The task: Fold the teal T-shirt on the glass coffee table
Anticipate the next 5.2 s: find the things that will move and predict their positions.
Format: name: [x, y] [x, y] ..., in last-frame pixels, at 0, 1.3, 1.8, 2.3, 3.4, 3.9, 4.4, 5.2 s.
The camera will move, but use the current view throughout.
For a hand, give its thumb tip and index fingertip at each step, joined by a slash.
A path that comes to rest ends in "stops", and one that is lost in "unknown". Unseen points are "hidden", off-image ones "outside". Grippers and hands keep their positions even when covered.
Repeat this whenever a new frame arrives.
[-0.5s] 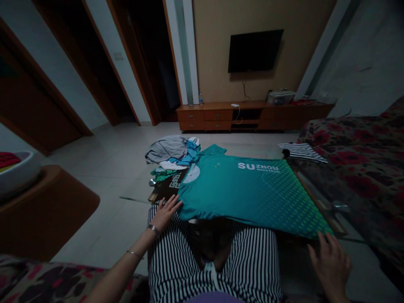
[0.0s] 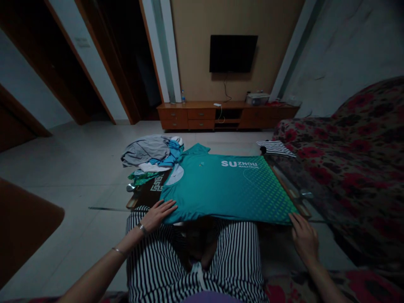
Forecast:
teal T-shirt: [224, 189] [219, 187] [221, 213] [223, 189] [225, 180] [223, 181] [223, 183] [220, 188]
left hand: [162, 212]/[178, 207] [155, 214]/[177, 208] [149, 248]/[164, 239] [172, 183]/[177, 190] [190, 152]/[190, 158] [190, 154]/[190, 159] [195, 154]/[194, 155] unknown
right hand: [295, 228]/[290, 215] [306, 229]/[295, 217] [345, 260]/[331, 250] [311, 192]/[305, 192] [273, 164]/[272, 165] [272, 164]/[271, 165] [272, 168]/[272, 167] [272, 168]/[273, 166]

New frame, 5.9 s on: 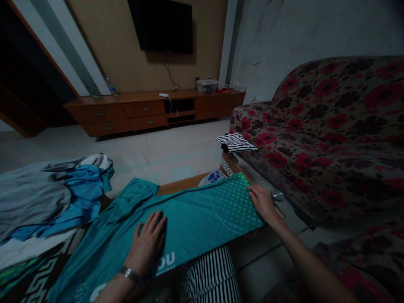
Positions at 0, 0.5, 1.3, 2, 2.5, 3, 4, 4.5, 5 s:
teal T-shirt: [177, 226] [172, 231] [169, 286] [184, 265] [183, 261] [189, 258] [184, 254] [181, 258] [181, 252]
left hand: [159, 235]/[166, 220] outside/[127, 281] outside/[99, 286] [100, 279]/[107, 255] [111, 209]/[112, 208] [108, 220]/[103, 215] [146, 238]/[147, 220] [154, 240]/[149, 220] [164, 241]/[153, 221]
right hand: [250, 192]/[246, 188] [277, 225]/[267, 223] [265, 240]/[252, 236] [134, 234]/[135, 225] [149, 208]/[151, 208] [153, 208]/[157, 202] [228, 236]/[223, 221] [254, 197]/[249, 195] [246, 187]/[249, 188]

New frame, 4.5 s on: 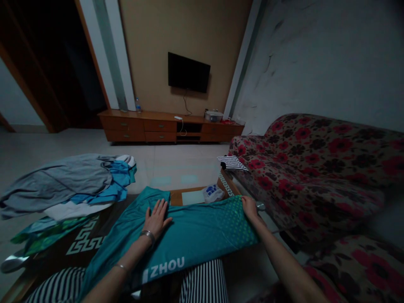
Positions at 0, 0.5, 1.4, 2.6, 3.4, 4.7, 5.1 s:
left hand: [169, 216]/[167, 202] [176, 219]/[168, 205] [176, 221]/[173, 208] [173, 222]/[169, 208] [177, 211]/[178, 205] [182, 212]/[182, 205] [180, 215]/[177, 203]
right hand: [242, 199]/[239, 198] [237, 195]/[240, 196] [224, 215]/[222, 215] [217, 207]/[215, 200] [201, 215]/[198, 206] [202, 213]/[200, 205] [212, 207]/[212, 199]

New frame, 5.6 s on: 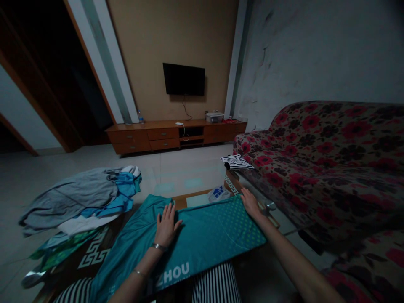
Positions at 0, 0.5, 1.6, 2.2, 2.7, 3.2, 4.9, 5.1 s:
teal T-shirt: [193, 236] [189, 229] [192, 233] [164, 245] [164, 245] [162, 246] [192, 228] [191, 230]
left hand: [180, 219]/[175, 207] [174, 217]/[170, 207] [113, 276]/[118, 259] [111, 281]/[114, 267] [90, 293]/[92, 275] [101, 263]/[98, 263] [163, 236]/[165, 220] [163, 236]/[164, 221]
right hand: [241, 197]/[241, 191] [237, 200]/[237, 194] [164, 216]/[163, 216] [126, 232]/[128, 232] [128, 227]/[123, 231] [125, 234]/[122, 232] [167, 191]/[172, 191] [170, 190]/[173, 190]

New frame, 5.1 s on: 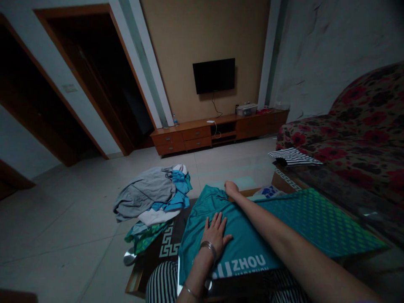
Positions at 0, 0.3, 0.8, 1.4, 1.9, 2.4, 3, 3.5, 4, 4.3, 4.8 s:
teal T-shirt: [260, 232] [260, 234] [262, 235] [261, 232] [263, 236] [270, 237] [271, 238] [271, 239] [275, 239] [272, 238] [271, 232]
left hand: [232, 235]/[227, 218] [232, 236]/[228, 218] [221, 227]/[218, 215] [213, 232]/[207, 217] [212, 237]/[210, 222] [201, 241]/[202, 228] [192, 229]/[196, 222] [224, 260]/[223, 255] [213, 245]/[216, 244] [196, 245]/[201, 234] [186, 226]/[191, 226]
right hand: [225, 186]/[226, 186] [210, 188]/[215, 186] [219, 183]/[221, 184] [210, 192]/[214, 190] [211, 206]/[206, 202] [241, 220]/[235, 215] [229, 214]/[228, 212] [239, 220]/[234, 212] [236, 222]/[232, 213] [243, 226]/[239, 220] [237, 225]/[232, 216]

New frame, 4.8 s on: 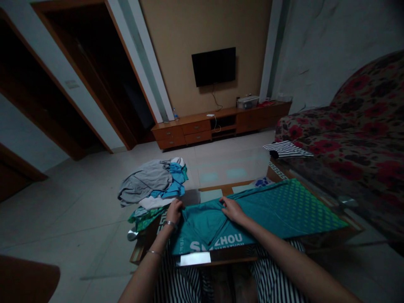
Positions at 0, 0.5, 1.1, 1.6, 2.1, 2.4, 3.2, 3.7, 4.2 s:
teal T-shirt: [252, 215] [254, 219] [251, 220] [253, 218] [251, 218] [247, 220] [245, 215] [242, 216] [240, 217]
left hand: [179, 211]/[184, 210] [177, 212]/[182, 213] [174, 215]/[181, 210] [204, 219]/[208, 211] [228, 235]/[231, 225] [224, 213]/[224, 207] [227, 208]/[228, 200] [229, 209]/[226, 198] [229, 210]/[227, 199]
right hand: [224, 210]/[220, 202] [227, 218]/[225, 205] [215, 250]/[211, 245] [227, 203]/[223, 201] [226, 198]/[222, 195] [238, 198]/[233, 197] [265, 190]/[259, 188] [295, 183]/[292, 177] [295, 188]/[292, 182]

